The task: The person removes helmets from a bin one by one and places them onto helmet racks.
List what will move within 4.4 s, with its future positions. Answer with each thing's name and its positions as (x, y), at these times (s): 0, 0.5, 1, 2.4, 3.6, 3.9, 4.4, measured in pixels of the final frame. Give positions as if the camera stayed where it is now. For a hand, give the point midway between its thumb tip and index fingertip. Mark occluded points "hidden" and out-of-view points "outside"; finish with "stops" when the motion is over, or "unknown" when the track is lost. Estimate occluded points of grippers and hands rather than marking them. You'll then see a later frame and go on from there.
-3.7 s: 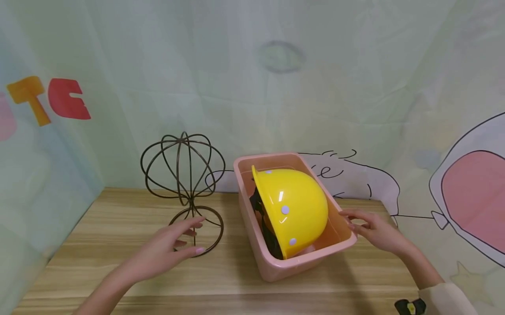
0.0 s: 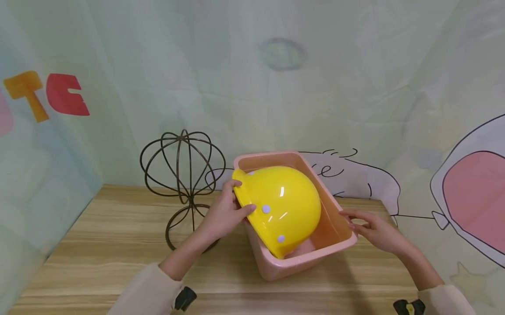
yellow hard hat: (282, 207) (281, 207) (282, 208) (285, 210) (283, 201) (281, 195) (276, 178)
left hand: (239, 194) (234, 190) (236, 195) (238, 196) (234, 186) (230, 181) (219, 168)

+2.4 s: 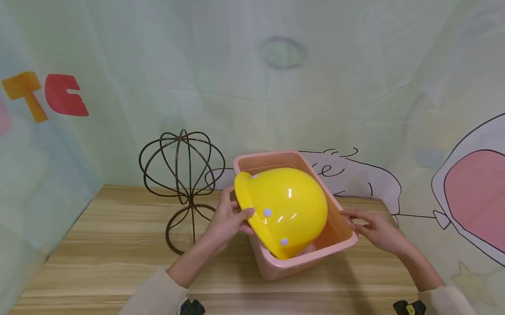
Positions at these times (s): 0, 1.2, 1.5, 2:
yellow hard hat: (285, 210) (283, 201) (281, 195) (276, 178)
left hand: (237, 196) (233, 187) (230, 181) (218, 168)

